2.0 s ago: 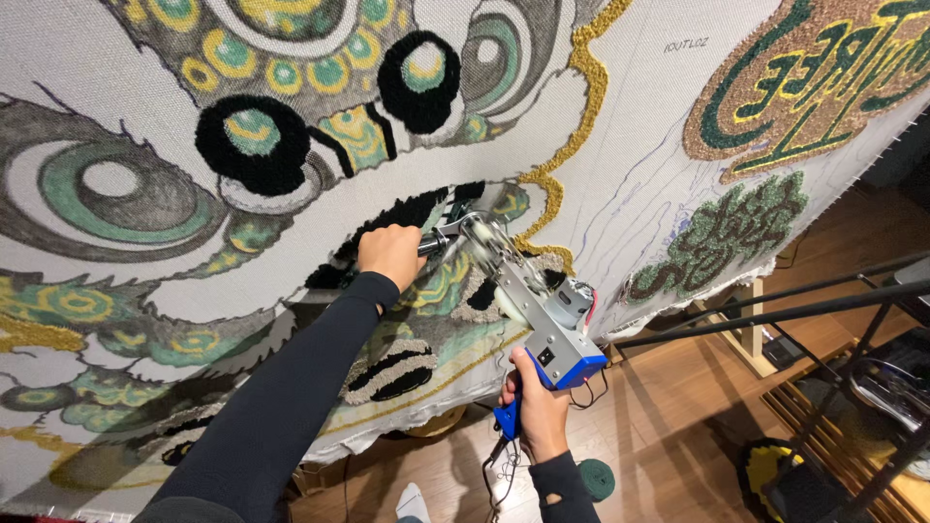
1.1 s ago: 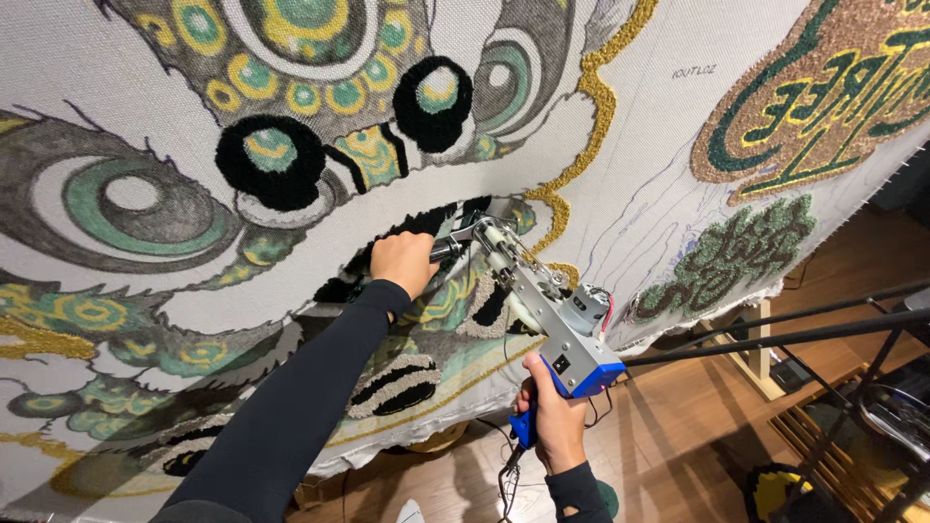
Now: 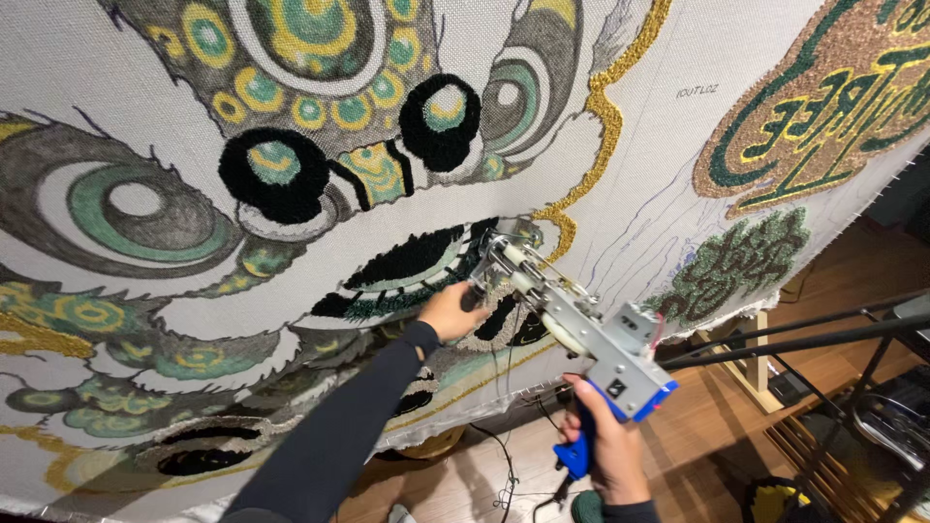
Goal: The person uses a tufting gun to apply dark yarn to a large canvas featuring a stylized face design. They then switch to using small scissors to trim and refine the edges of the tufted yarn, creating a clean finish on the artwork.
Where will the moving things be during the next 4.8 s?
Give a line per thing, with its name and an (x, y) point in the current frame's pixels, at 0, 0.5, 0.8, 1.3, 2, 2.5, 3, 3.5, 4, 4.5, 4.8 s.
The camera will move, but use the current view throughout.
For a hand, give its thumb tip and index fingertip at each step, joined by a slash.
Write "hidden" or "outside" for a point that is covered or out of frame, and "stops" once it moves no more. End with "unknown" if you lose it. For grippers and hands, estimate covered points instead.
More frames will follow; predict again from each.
silver and blue tufting gun: (587, 341) (647, 364) (658, 367) (655, 370) (598, 360) (595, 356) (585, 346) (550, 337) (560, 337) stops
left hand: (489, 310)/(478, 295) (565, 334)/(561, 313) (565, 328)/(565, 321) (560, 341)/(563, 340) (508, 350)/(508, 357) (503, 348)/(500, 357) (495, 331)/(488, 339) (441, 301)/(430, 296) (446, 293)/(435, 287) stops
right hand: (581, 387)/(566, 381) (670, 430)/(636, 416) (682, 436)/(645, 421) (675, 433)/(642, 416) (613, 418)/(587, 412) (609, 413)/(584, 408) (590, 398)/(568, 396) (536, 382)/(527, 377) (542, 381)/(536, 388) stops

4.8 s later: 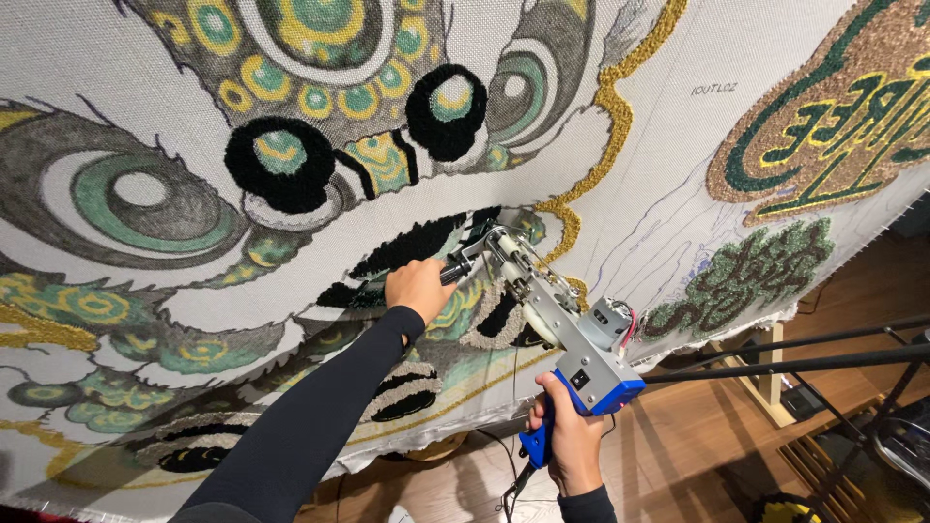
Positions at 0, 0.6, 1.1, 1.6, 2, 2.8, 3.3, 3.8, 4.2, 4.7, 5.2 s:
silver and blue tufting gun: (568, 331) (569, 330) (621, 359) (649, 379) (657, 383) (602, 368) (596, 364) (580, 345) (559, 337) stops
left hand: (453, 285)/(443, 277) (456, 286)/(447, 281) (545, 327)/(540, 311) (569, 342)/(561, 317) (562, 347)/(563, 349) (514, 355)/(504, 356) (511, 348)/(504, 356) (491, 322)/(483, 328) (465, 302)/(450, 302) (448, 291)/(437, 275) (453, 287)/(439, 268)
right hand: (547, 377)/(540, 382) (550, 380)/(540, 376) (632, 425)/(607, 408) (664, 457)/(632, 434) (671, 460)/(639, 436) (609, 429)/(585, 417) (603, 422)/(577, 414) (575, 399)/(557, 392) (540, 389)/(532, 384) stops

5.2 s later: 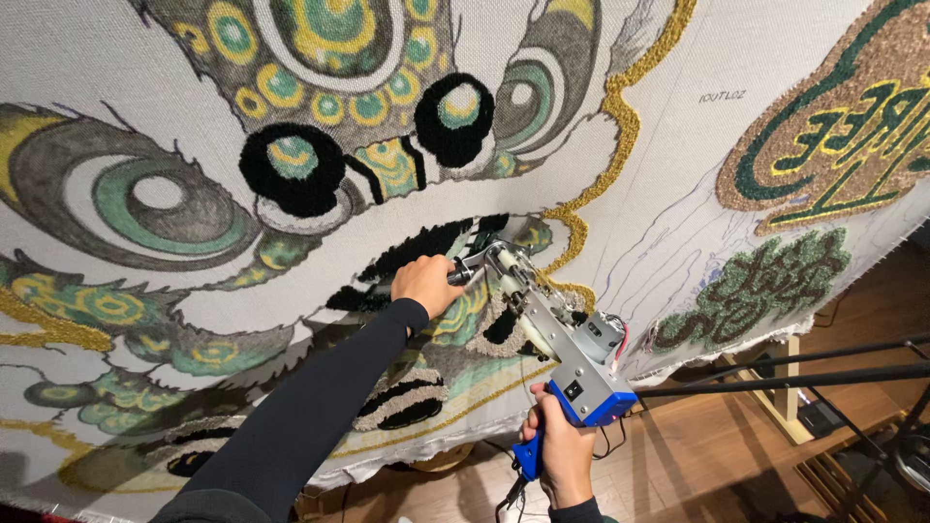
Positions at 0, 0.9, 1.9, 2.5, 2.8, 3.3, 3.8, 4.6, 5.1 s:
silver and blue tufting gun: (562, 341) (566, 337) (571, 338) (570, 339) (582, 342) (652, 361) (677, 386) (627, 374) (612, 363)
left hand: (461, 289)/(447, 270) (465, 285)/(453, 269) (468, 284)/(457, 274) (471, 283)/(461, 281) (496, 298)/(481, 298) (568, 333)/(571, 337) (575, 360)/(580, 358) (534, 344)/(532, 347) (525, 337)/(520, 343)
right hand: (541, 392)/(536, 391) (545, 389)/(541, 389) (551, 389)/(548, 386) (550, 389)/(548, 386) (568, 396)/(563, 384) (660, 434)/(638, 411) (686, 462)/(658, 436) (630, 437)/(606, 420) (615, 427)/(592, 410)

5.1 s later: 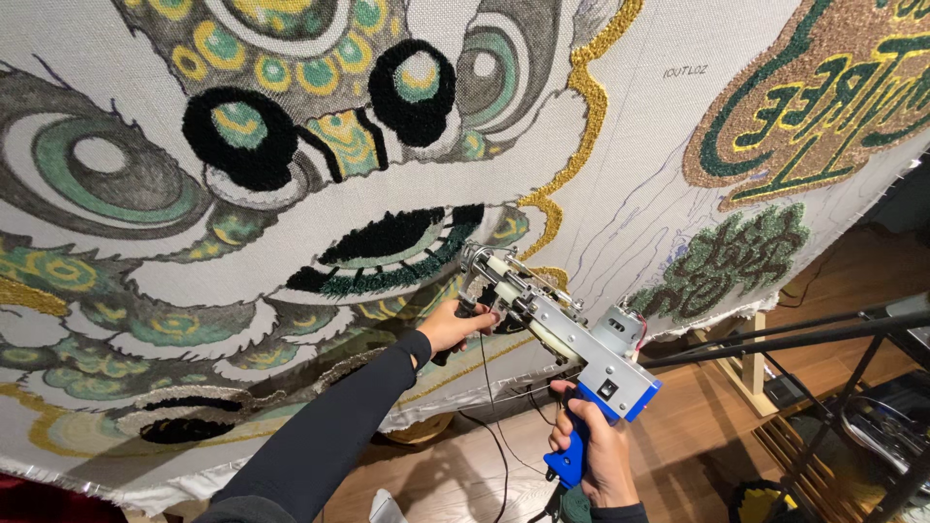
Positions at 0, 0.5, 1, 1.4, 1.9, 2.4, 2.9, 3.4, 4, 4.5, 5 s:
silver and blue tufting gun: (575, 340) (527, 327) (528, 325) (527, 326) (528, 325) (532, 325) (537, 320) (539, 319) (550, 319) (631, 318) (689, 328)
left hand: (491, 316)/(488, 322) (441, 285)/(424, 278) (433, 272)/(421, 267) (438, 269)/(425, 264) (438, 267)/(424, 263) (442, 266)/(425, 251) (443, 263)/(426, 246) (445, 260)/(427, 245) (459, 263)/(444, 265) (543, 296)/(546, 290) (589, 308)/(579, 306)
right hand: (574, 402)/(554, 386) (514, 380)/(507, 369) (507, 379)/(503, 373) (508, 380)/(505, 369) (511, 381)/(507, 369) (513, 376)/(510, 369) (517, 375)/(514, 365) (520, 371)/(518, 366) (534, 372)/(528, 358) (648, 387)/(622, 367) (712, 401)/(678, 382)

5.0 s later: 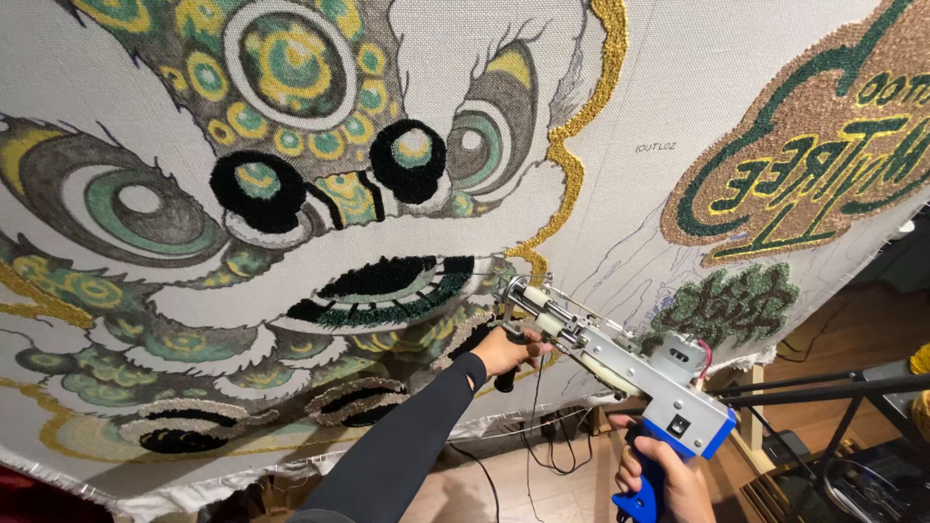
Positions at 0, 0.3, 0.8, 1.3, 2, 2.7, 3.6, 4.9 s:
silver and blue tufting gun: (631, 372) (657, 398) (597, 431) (502, 439) (429, 452) (458, 435) (373, 385) (364, 365)
left hand: (547, 348)/(542, 346) (548, 358)/(551, 362) (521, 365)/(529, 367) (483, 368)/(481, 365) (484, 366)/(475, 352) (457, 363)/(443, 335) (408, 344)/(420, 335) (401, 351)/(409, 342)
right hand: (641, 439)/(617, 421) (696, 427)/(648, 424) (689, 416)/(648, 438) (593, 385)/(593, 310) (551, 423)/(551, 394) (505, 449)/(519, 434) (418, 393)/(434, 377) (433, 366)/(451, 344)

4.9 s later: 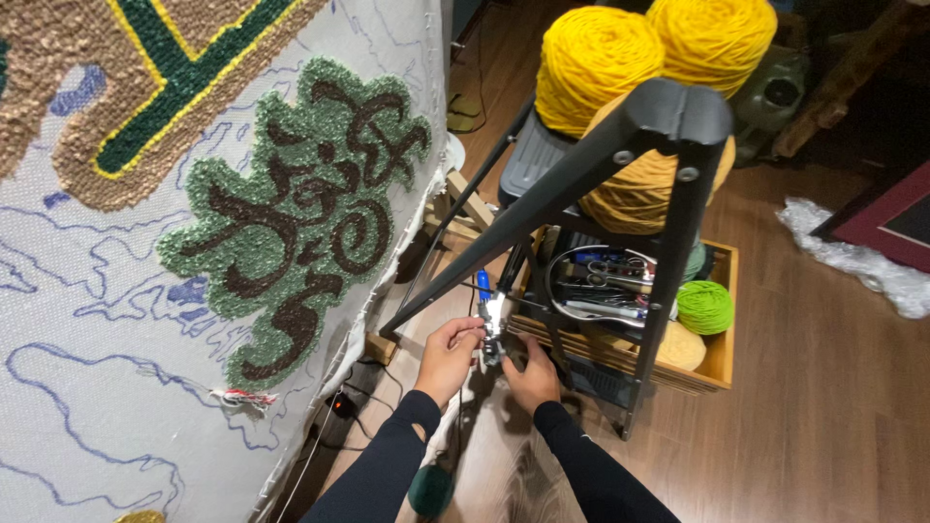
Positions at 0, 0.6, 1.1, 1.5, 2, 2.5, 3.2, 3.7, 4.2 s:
silver and blue tufting gun: (491, 328) (426, 329) (426, 329) (426, 329) (426, 329) (426, 329) (426, 329) hidden hidden
small silver scissors: hidden hidden hidden hidden (528, 305) (463, 296) (448, 293) (476, 290) (494, 276)
left hand: (474, 334)/(483, 324) (473, 348)/(475, 339) (494, 355)/(498, 350) (484, 354)/(488, 341) (457, 342)/(465, 332) (423, 353)/(426, 343) (368, 341)/(373, 337) (385, 311)/(387, 305) (324, 301)/(333, 295)
right hand: (502, 357)/(522, 333) (601, 356)/(591, 373) (592, 312)/(597, 312) (643, 308)/(656, 305) (528, 306)/(520, 309) (465, 299)/(458, 305) (447, 295)/(444, 300) (467, 292)/(467, 292) (485, 276)/(482, 272)

